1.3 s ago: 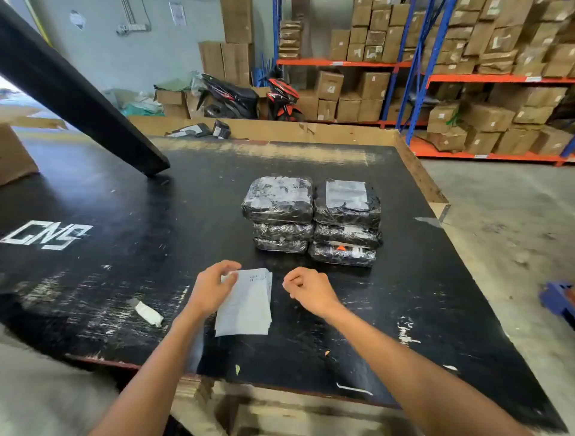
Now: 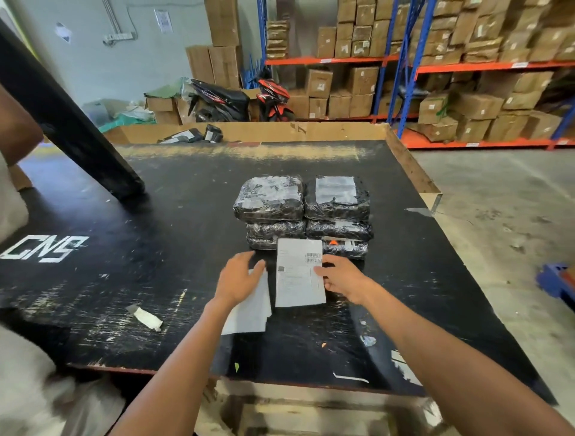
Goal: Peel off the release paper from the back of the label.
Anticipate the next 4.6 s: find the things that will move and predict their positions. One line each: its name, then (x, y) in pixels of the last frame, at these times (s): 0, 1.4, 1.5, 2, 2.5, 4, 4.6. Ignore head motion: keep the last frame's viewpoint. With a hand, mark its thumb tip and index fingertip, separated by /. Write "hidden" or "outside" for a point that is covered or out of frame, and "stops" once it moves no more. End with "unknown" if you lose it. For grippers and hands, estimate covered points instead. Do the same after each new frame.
white shipping label: (299, 272) (324, 267) (323, 266) (322, 265) (342, 252) (339, 253) (334, 264)
left hand: (263, 261)/(254, 252) (333, 242)/(329, 239) (332, 241)/(328, 238) (331, 240)/(328, 237) (330, 223)/(325, 217) (330, 221)/(333, 215) (333, 227)/(335, 232)
right hand: (316, 271)/(309, 266) (354, 238)/(349, 242) (353, 237)/(349, 240) (350, 237)/(344, 241) (346, 231)/(341, 236) (339, 226)/(339, 221) (343, 233)/(338, 235)

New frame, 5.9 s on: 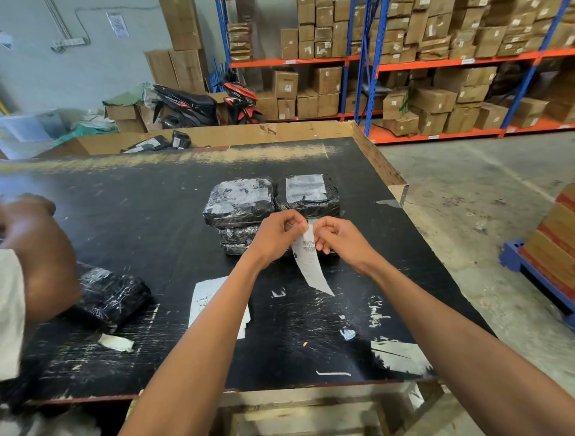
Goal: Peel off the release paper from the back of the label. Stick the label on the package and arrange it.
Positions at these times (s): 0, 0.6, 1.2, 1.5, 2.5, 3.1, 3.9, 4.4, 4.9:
white shipping label: (309, 259) (326, 262) (314, 244) (311, 224) (274, 203) (327, 207) (316, 164) (306, 175) (307, 177)
white release paper sheet: hidden hidden hidden (326, 262) (289, 300) stops
left hand: (305, 224)/(306, 229) (314, 222)/(312, 225) (303, 223)/(305, 224) (281, 220)/(285, 217) (258, 203)/(257, 204) (307, 195)/(302, 189) (296, 167)/(297, 166) (288, 181)/(288, 174) (300, 195)/(291, 175)
right hand: (315, 232)/(311, 236) (316, 226)/(311, 231) (315, 223)/(312, 219) (336, 233)/(330, 225) (323, 261)/(317, 248) (344, 210)/(342, 208) (335, 171)/(333, 166) (320, 187)/(320, 178) (319, 193)/(327, 175)

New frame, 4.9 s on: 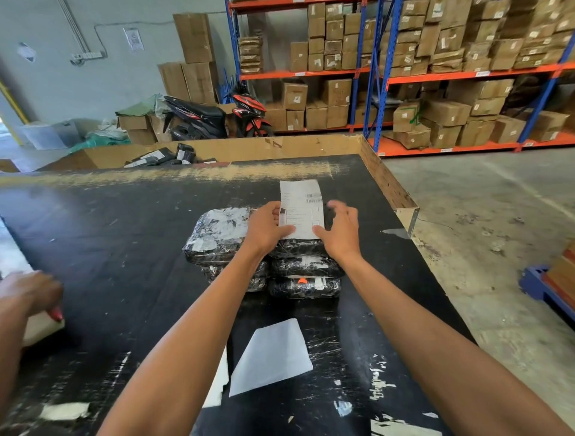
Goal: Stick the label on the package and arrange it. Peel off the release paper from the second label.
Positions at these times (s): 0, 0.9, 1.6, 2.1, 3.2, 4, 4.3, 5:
white shipping label: (302, 209) (302, 224) (301, 222) (300, 224) (384, 253) stops
white shipping label: hidden hidden hidden hidden hidden (187, 361) (194, 366) (221, 340)
black plastic-wrapped package: (301, 241) (301, 241) (301, 241) (298, 228) (386, 259) stops
left hand: (293, 230)/(284, 206) (295, 207)/(292, 200) (289, 244)/(285, 200) (288, 253)/(288, 198) (329, 241)/(321, 223) (276, 291)/(285, 278) (200, 329)/(211, 315) (195, 340)/(194, 318)
right hand: (315, 228)/(324, 207) (309, 208)/(308, 200) (308, 211)/(327, 225) (309, 203)/(328, 216) (394, 238)/(394, 246) (316, 295)/(312, 296) (227, 338)/(232, 339) (240, 320)/(248, 324)

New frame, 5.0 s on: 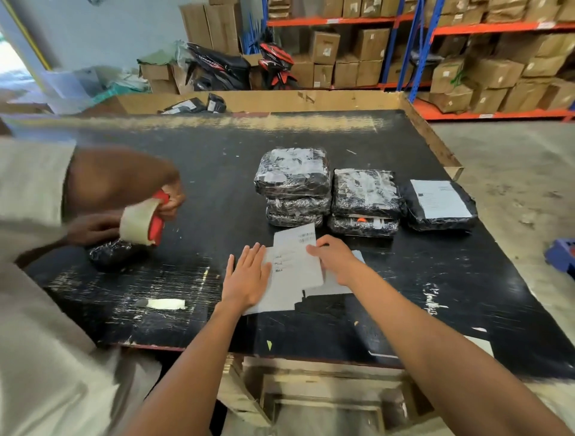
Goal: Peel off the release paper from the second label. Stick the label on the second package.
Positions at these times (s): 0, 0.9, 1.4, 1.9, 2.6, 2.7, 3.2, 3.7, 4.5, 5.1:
white shipping label: (296, 258) (364, 194) (365, 189) (399, 191) (410, 193) (406, 189) (415, 195) (406, 185) (359, 183) (381, 185)
white release paper sheet: hidden hidden hidden hidden hidden hidden hidden hidden (424, 214) (358, 294)
left hand: (267, 261)/(261, 245) (360, 201)/(355, 190) (359, 195)/(351, 185) (369, 190)/(363, 201) (378, 178)/(382, 178) (374, 181)/(377, 181) (394, 185)/(398, 184) (374, 165)/(386, 177) (315, 165)/(322, 169) (342, 160)/(351, 164)
right hand: (306, 247)/(313, 250) (399, 194)/(386, 196) (393, 207)/(388, 206) (403, 188)/(401, 190) (398, 189)/(394, 192) (403, 193)/(399, 196) (400, 177)/(398, 177) (390, 180)/(393, 188) (444, 234)/(437, 219) (387, 218)/(380, 224)

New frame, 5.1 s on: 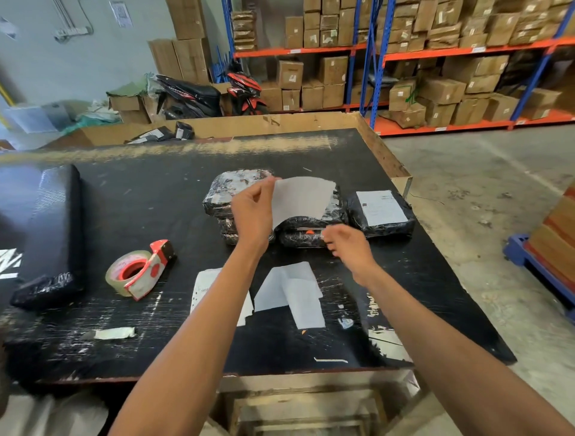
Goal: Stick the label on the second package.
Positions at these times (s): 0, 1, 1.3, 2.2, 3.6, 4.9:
white shipping label: (301, 199) (318, 188) (321, 177) (312, 189) (312, 198) (382, 189)
black plastic-wrapped package: (316, 217) (316, 217) (316, 217) (316, 217) (316, 217) (385, 195)
left hand: (271, 179)/(282, 182) (302, 174)/(303, 175) (303, 171)/(303, 171) (302, 202)/(300, 187) (315, 198)/(299, 187) (332, 215)/(324, 203)
right hand: (325, 228)/(320, 235) (331, 177)/(326, 167) (330, 177)/(331, 163) (320, 202)/(327, 178) (326, 184)/(336, 196) (388, 176)/(390, 192)

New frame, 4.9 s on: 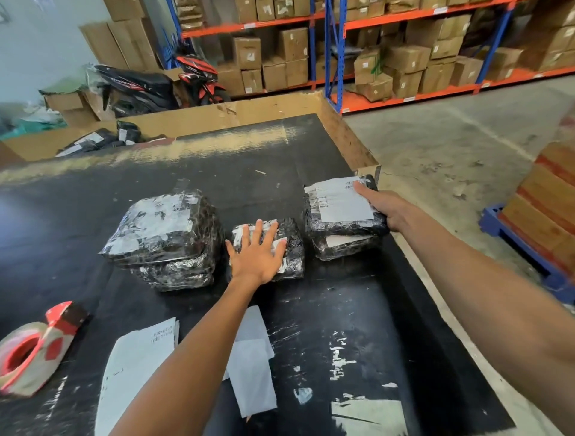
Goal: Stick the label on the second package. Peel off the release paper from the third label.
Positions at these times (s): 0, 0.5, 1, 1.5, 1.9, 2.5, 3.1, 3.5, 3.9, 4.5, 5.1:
white shipping label: (135, 369) (135, 369) (135, 369) (135, 369) (156, 370) (173, 341) (234, 298) (257, 281) (236, 258) (218, 242) (220, 242)
left hand: (283, 240)/(274, 223) (282, 240)/(276, 224) (207, 301)/(221, 293) (139, 354)/(139, 328) (136, 355)/(130, 330) (131, 358)/(125, 330) (229, 275)/(229, 266) (254, 251)/(251, 243) (223, 233)/(221, 227) (235, 238)/(220, 226) (237, 238)/(221, 223)
right hand: (345, 185)/(351, 202) (351, 187)/(365, 197) (248, 274)/(239, 273) (162, 358)/(184, 366) (177, 344)/(187, 343) (191, 317)/(203, 323) (257, 262)/(254, 257) (286, 240)/(282, 239) (276, 260)/(273, 256) (279, 236)/(274, 237) (282, 232)/(280, 235)

